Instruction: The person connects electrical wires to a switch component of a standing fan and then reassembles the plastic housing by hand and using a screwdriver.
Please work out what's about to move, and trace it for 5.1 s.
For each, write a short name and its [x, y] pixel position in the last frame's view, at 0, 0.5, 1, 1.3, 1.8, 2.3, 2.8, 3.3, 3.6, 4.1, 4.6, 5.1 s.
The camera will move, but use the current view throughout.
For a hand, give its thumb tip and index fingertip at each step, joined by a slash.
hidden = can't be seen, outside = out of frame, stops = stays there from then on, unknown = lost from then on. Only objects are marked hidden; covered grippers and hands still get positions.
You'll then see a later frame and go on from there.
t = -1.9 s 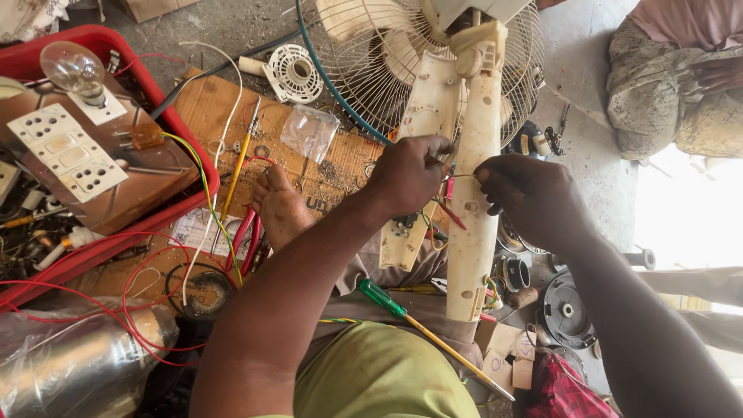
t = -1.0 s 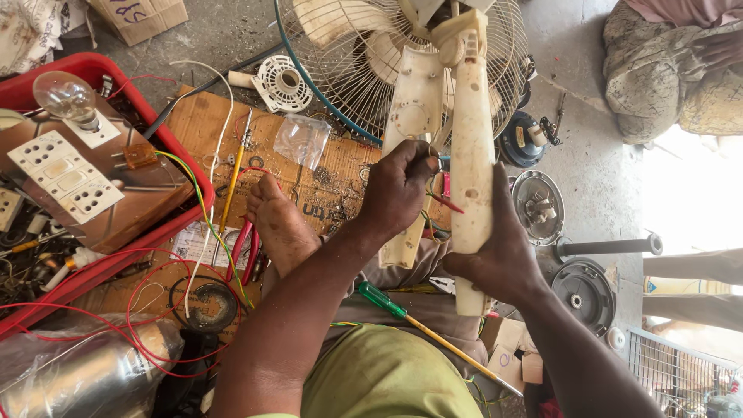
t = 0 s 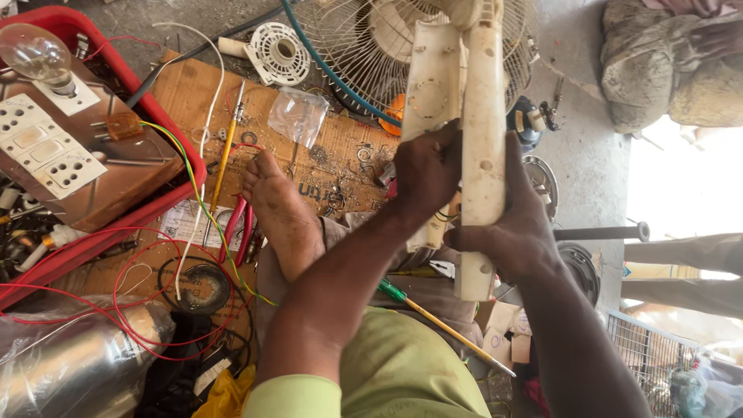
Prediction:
fan with cream stand column: [483, 139] [527, 127] [556, 130] [573, 130] [581, 121] [569, 129] [589, 139] [595, 128] [590, 125] [566, 135] [598, 141] [574, 143]
thin switch wire: [453, 138] [447, 139] [461, 119] [472, 128] [483, 142] [479, 153] [468, 131] [471, 130] [479, 128] [476, 133] [475, 141] [440, 160]
left hand: [465, 130]/[466, 122] [448, 146]/[453, 135] [452, 116]/[450, 109] [463, 124]/[469, 122] [483, 149]/[490, 152] [478, 159]/[484, 160] [462, 127]/[468, 126] [469, 136]/[471, 120] [470, 124]/[481, 117] [474, 138]/[483, 136] [464, 149]/[473, 142] [439, 167]/[427, 158]
right hand: [457, 237]/[516, 141] [472, 241]/[540, 135] [486, 237]/[550, 142] [490, 238]/[552, 144] [498, 229]/[555, 140] [493, 231]/[549, 144] [504, 235]/[562, 139] [509, 230]/[560, 133] [503, 229]/[558, 130] [490, 230]/[547, 140] [510, 234]/[563, 134] [501, 234]/[560, 132]

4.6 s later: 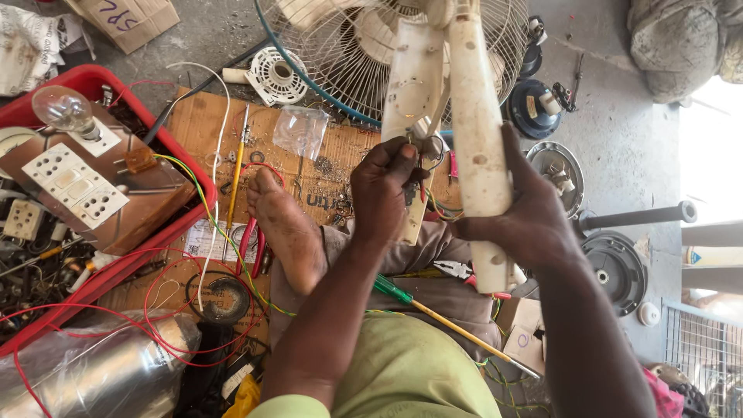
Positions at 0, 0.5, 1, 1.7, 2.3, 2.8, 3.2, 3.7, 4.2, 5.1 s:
cream housing cover with switch block: [412, 114] [412, 114] [422, 129] [377, 105] [356, 48] [378, 8] outside [394, 18] [427, 31] [429, 43]
fan with cream stand column: [478, 134] [476, 140] [484, 134] [475, 137] [475, 117] [503, 94] stops
thin switch wire: [423, 139] [398, 161] hidden hidden [384, 101] [403, 76] [419, 62] [437, 62] [463, 58] [405, 68]
left hand: [411, 148]/[419, 140] [397, 168]/[383, 160] [417, 200]/[415, 168] [389, 171]/[388, 144] [368, 134]/[360, 102] [386, 104]/[376, 72] [396, 85]/[387, 44] [398, 79]/[393, 52] [418, 53]/[382, 23] [444, 57]/[446, 46]
right hand: [456, 232]/[508, 123] [452, 232]/[505, 121] [463, 224]/[514, 115] [449, 221]/[505, 115] [473, 171]/[495, 88] [438, 58]/[426, 47] [449, 68]/[439, 53] [479, 42]/[466, 37] [497, 26]/[492, 19] [517, 180]/[512, 175]

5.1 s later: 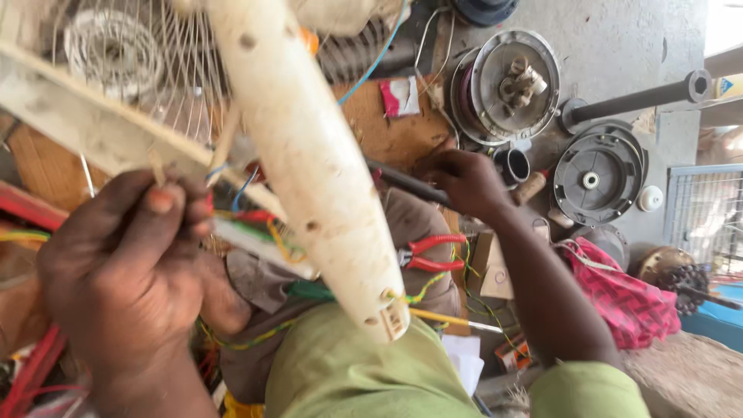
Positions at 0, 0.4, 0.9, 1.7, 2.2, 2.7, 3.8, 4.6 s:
red-handled wire cutter: hidden hidden hidden [433, 189] [443, 187] [471, 140] [320, 102] [326, 95]
thin switch wire: [159, 172] [235, 155] [259, 116] [253, 113] [249, 114] [270, 100] [278, 94] [280, 90]
left hand: [161, 195]/[157, 174] [213, 151]/[214, 136] [239, 133]/[253, 124] [227, 144]/[242, 135] [221, 147]/[237, 131] [242, 130]/[257, 119] [260, 122]/[273, 105] [263, 115]/[274, 97]
right hand: [436, 181]/[431, 172] [307, 188]/[309, 185] [324, 180]/[331, 178] [430, 202]/[436, 202] [450, 212]/[449, 193] [445, 175]/[443, 142] [365, 131]/[321, 56] [363, 130]/[335, 65]

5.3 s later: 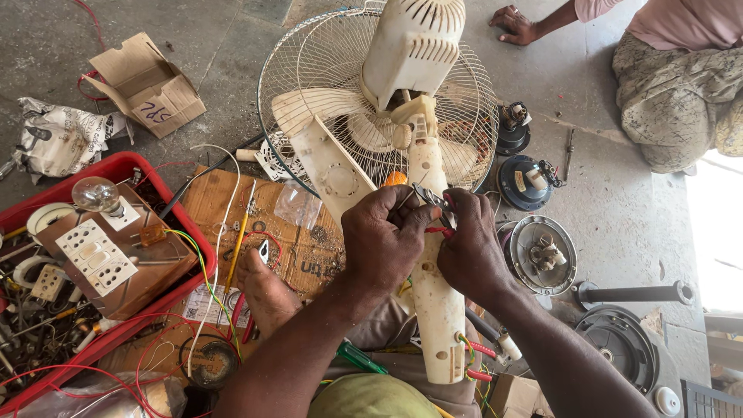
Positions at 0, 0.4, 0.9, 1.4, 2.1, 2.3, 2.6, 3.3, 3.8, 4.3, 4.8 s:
thin switch wire: [416, 200] [419, 199] [406, 185] [394, 195] [405, 196] [418, 200] [409, 198] [401, 203] [393, 200] [396, 210] [392, 207]
left hand: [435, 208]/[423, 209] [436, 205]/[424, 204] [411, 194]/[415, 194] [427, 215]/[397, 215] [403, 205]/[415, 202] [409, 213]/[420, 211] [404, 213]/[411, 218] [398, 220]/[406, 212] [393, 215]/[396, 206] [392, 221]/[392, 214] [391, 220]/[399, 211]
right hand: [452, 238]/[449, 192] [453, 243]/[448, 193] [437, 231]/[442, 188] [446, 232]/[450, 194] [438, 271]/[439, 264] [499, 217]/[515, 178] [419, 226]/[405, 193] [401, 207]/[414, 210] [397, 200]/[416, 211] [408, 181]/[418, 206] [391, 203]/[405, 201]

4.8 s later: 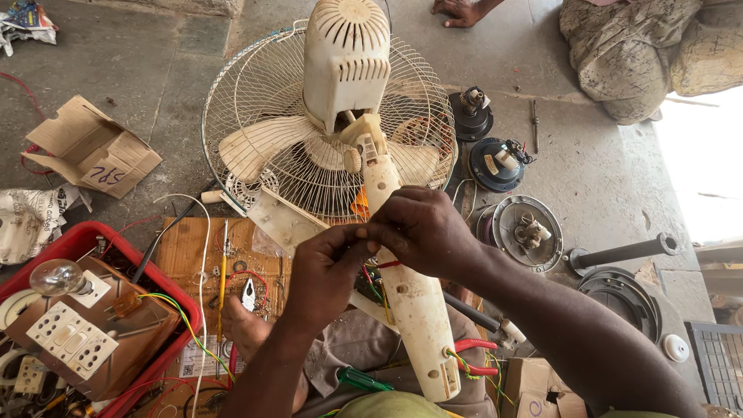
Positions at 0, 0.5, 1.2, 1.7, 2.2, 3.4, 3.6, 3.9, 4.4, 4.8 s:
cream housing cover with switch block: [296, 232] [296, 232] [296, 232] [296, 232] [296, 232] [336, 268] [334, 268] [309, 266] [295, 267] [302, 256]
thin switch wire: [369, 235] [365, 226] [363, 237] [361, 236] [331, 240] [388, 246] [383, 251] [363, 257] [360, 259] [365, 262]
left hand: [372, 246]/[378, 235] [377, 247]/[380, 240] [372, 252]/[376, 243] [363, 250]/[360, 240] [340, 254]/[346, 238] [368, 303]/[362, 276] [379, 307]/[371, 280] [337, 319]/[323, 280] [323, 295]/[321, 266] [331, 297]/[320, 260]
right hand: [367, 232]/[381, 227] [368, 221]/[398, 227] [364, 238]/[373, 232] [354, 227]/[381, 231] [347, 236]/[361, 231] [392, 254]/[387, 248] [396, 253]/[388, 248] [383, 248]/[372, 238] [372, 275]/[367, 263] [387, 284]/[369, 276]

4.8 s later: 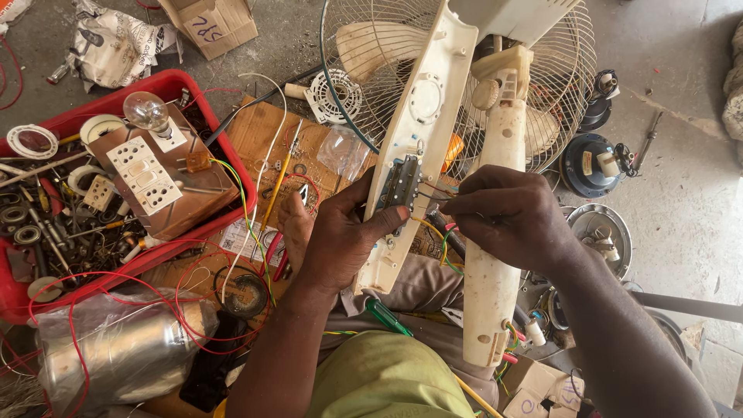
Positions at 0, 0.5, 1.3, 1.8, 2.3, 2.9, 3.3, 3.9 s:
cream housing cover with switch block: [416, 151] [420, 144] [436, 141] [446, 137] [412, 146] [412, 169] [425, 162] [423, 162]
thin switch wire: [437, 197] [431, 203] [427, 211] [427, 205] [426, 203] [426, 203] [426, 203] [463, 190]
left hand: [405, 213]/[403, 175] [405, 215]/[401, 168] [419, 226]/[408, 170] [417, 238]/[405, 179] [394, 228]/[390, 179] [384, 211]/[395, 198] [390, 205]/[401, 189] [388, 202]/[403, 187]
right hand: [462, 222]/[449, 207] [453, 220]/[441, 204] [436, 219]/[430, 212] [434, 213]/[432, 216] [530, 193]/[519, 199] [548, 219]/[548, 202] [502, 232]/[495, 205] [509, 190]/[505, 179]

